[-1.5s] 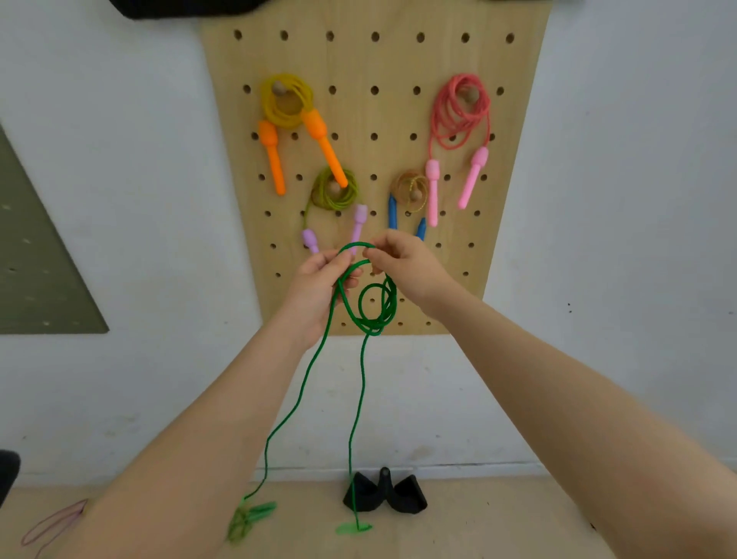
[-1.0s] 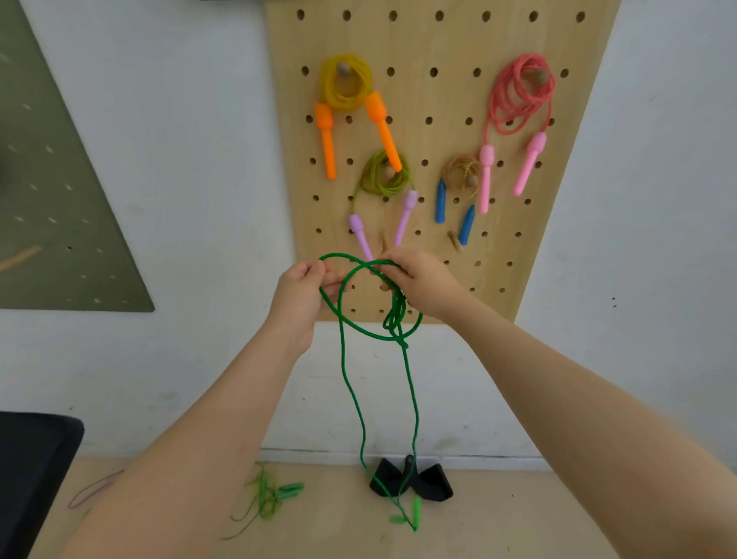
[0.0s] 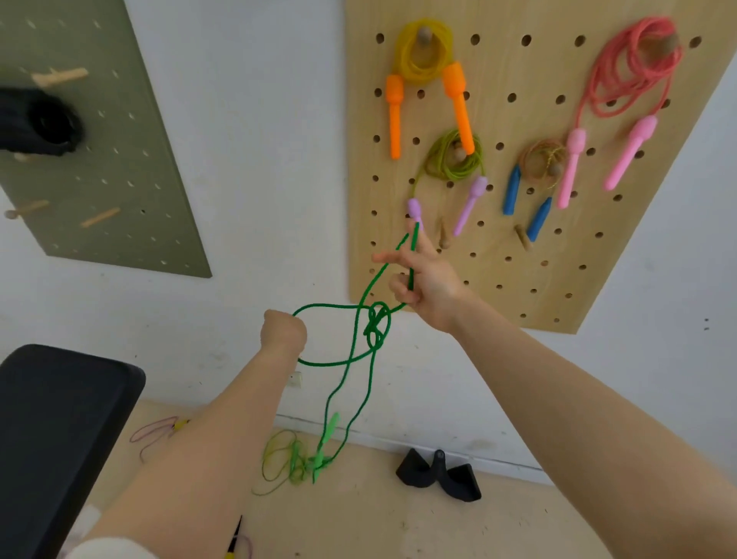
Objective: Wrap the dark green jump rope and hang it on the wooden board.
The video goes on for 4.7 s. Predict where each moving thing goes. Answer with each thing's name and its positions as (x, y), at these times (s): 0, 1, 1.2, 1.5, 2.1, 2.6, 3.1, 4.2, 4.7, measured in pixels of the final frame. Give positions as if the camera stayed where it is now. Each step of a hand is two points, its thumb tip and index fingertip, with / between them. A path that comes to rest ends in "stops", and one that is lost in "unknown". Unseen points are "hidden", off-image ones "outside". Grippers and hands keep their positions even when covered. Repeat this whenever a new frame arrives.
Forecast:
dark green jump rope: (373, 323) (310, 349) (278, 336) (265, 347) (289, 346) (297, 344) (306, 308) (319, 313) (314, 324)
left hand: (291, 325)/(293, 329) (303, 303)/(308, 306) (278, 309)/(276, 319) (265, 348)/(253, 352) (263, 316)/(264, 319) (276, 307)/(285, 334) (300, 293)/(308, 289) (316, 301)/(328, 296) (298, 302)/(304, 310)
right hand: (396, 254)/(403, 221) (312, 310)/(309, 310) (315, 275)/(311, 287) (315, 244)/(316, 284) (350, 308)/(353, 283) (335, 302)/(325, 310) (328, 304)/(336, 321) (309, 291)/(309, 299) (341, 281)/(322, 271)

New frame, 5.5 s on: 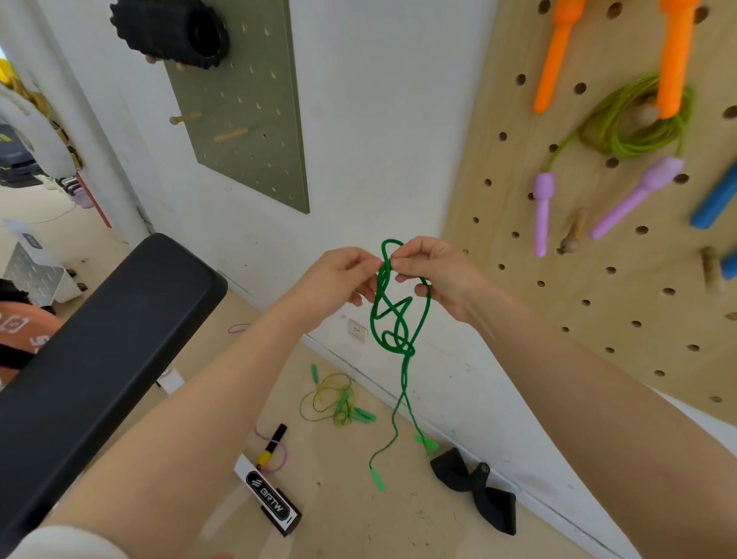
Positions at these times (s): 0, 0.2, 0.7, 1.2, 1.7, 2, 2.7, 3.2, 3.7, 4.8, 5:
dark green jump rope: (396, 323) (398, 327) (371, 289) (387, 297) (392, 300) (395, 313) (437, 352) (445, 362) (471, 375) (427, 344) (426, 338)
left hand: (378, 262)/(386, 274) (383, 276)/(390, 288) (303, 262)/(305, 255) (275, 249)/(304, 270) (369, 269)/(351, 211) (402, 277)/(393, 279) (331, 197)/(346, 209) (355, 290)/(346, 254) (307, 261)/(324, 252) (372, 301)/(347, 304) (425, 298)/(439, 315)
right hand: (388, 265)/(395, 259) (388, 271)/(398, 251) (421, 240)/(422, 278) (445, 246)/(447, 289) (423, 238)/(389, 281) (424, 241)/(386, 295) (440, 271)/(441, 294) (424, 302)/(421, 313) (458, 331)/(463, 333) (453, 304)/(424, 274) (448, 279)/(421, 247)

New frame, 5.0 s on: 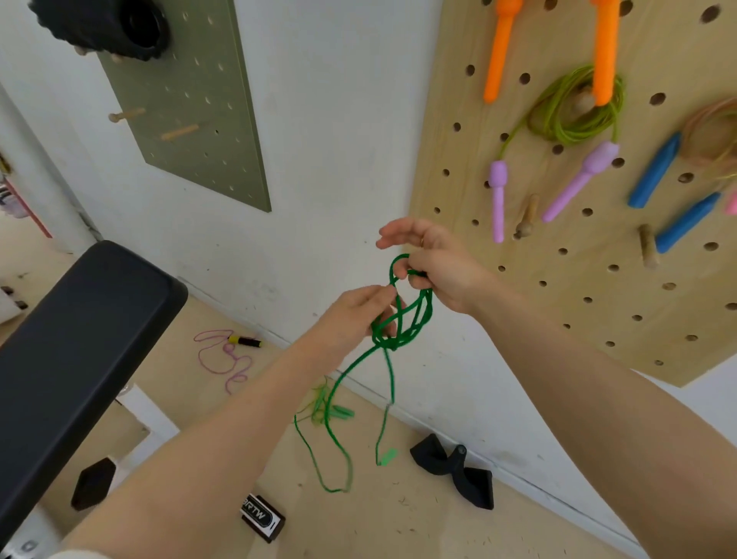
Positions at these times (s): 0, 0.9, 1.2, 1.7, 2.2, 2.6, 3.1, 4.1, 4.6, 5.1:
dark green jump rope: (394, 328) (393, 306) (396, 295) (397, 271) (379, 283) (372, 282) (383, 284) (407, 306) (388, 346) (356, 324)
left hand: (391, 290)/(405, 305) (276, 299)/(288, 302) (279, 286)/(291, 287) (396, 269)/(396, 270) (378, 294)/(372, 290) (317, 261)/(324, 270) (315, 253)/(305, 265) (304, 305)/(308, 297) (388, 287)/(406, 297) (364, 288)/(365, 279)
right hand: (412, 269)/(383, 239) (486, 224)/(405, 269) (465, 228)/(402, 281) (401, 249)/(392, 265) (385, 278)/(395, 284) (410, 265)/(403, 276) (434, 258)/(431, 265) (414, 294)/(402, 296) (408, 283)/(395, 270) (365, 281)/(366, 278)

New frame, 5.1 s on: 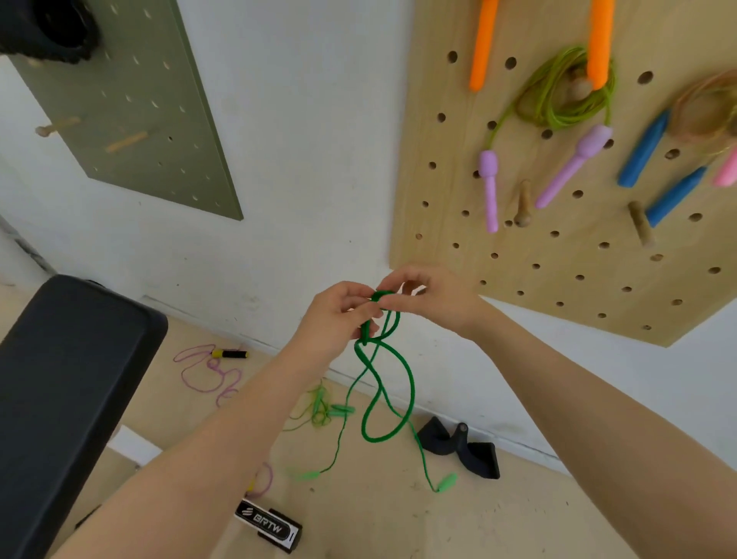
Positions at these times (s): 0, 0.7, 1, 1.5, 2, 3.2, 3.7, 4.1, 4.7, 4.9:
dark green jump rope: (374, 346) (336, 340) (331, 329) (336, 333) (333, 338) (348, 316) (332, 330) (333, 325) (312, 357) (303, 361)
left hand: (377, 305)/(376, 295) (298, 285)/(283, 290) (284, 296)/(270, 296) (295, 279)/(296, 294) (328, 290)/(321, 282) (280, 321)/(275, 325) (280, 313)/(271, 318) (271, 295)/(266, 306) (306, 262)/(325, 246) (303, 259)/(332, 243)
right hand: (379, 299)/(379, 295) (407, 302)/(413, 305) (435, 263)/(413, 288) (413, 307)/(434, 315) (327, 300)/(345, 304) (382, 284)/(381, 278) (345, 327)/(378, 301) (375, 320)/(407, 295) (337, 307)/(330, 309) (299, 331)/(323, 300)

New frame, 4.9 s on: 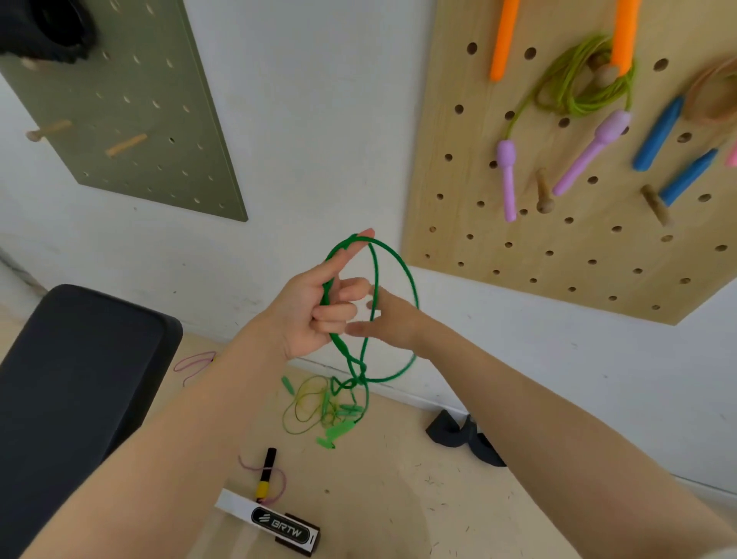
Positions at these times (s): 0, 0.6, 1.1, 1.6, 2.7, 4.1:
dark green jump rope: (359, 352) (377, 345) (392, 350) (381, 320) (393, 360) (407, 442)
left hand: (354, 250)/(380, 233) (343, 342)/(316, 345) (329, 343)/(325, 347) (345, 334)/(351, 334) (310, 286)/(316, 276) (346, 238)/(359, 250)
right hand: (339, 325)/(355, 294) (373, 326)/(387, 296) (453, 320)/(445, 327) (427, 286)/(428, 292) (412, 352)/(448, 402) (369, 364)/(364, 363)

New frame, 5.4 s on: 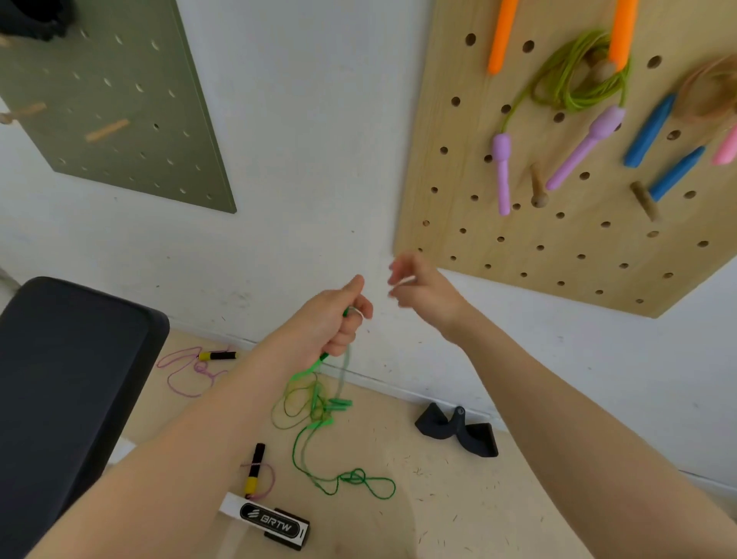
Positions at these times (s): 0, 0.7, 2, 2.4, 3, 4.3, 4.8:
dark green jump rope: (322, 426) (396, 391) (499, 393) (415, 372) (297, 334) (210, 331) (198, 306)
left hand: (361, 278)/(368, 311) (373, 284)/(363, 250) (432, 329)/(440, 320) (395, 295)/(427, 285) (262, 309)/(290, 323) (174, 277)/(170, 265) (199, 296)/(228, 302)
right hand: (394, 298)/(379, 273) (413, 343)/(410, 360) (461, 337)/(470, 342) (385, 287)/(380, 318) (259, 280)/(263, 287) (218, 334)/(219, 346) (197, 258)/(188, 244)

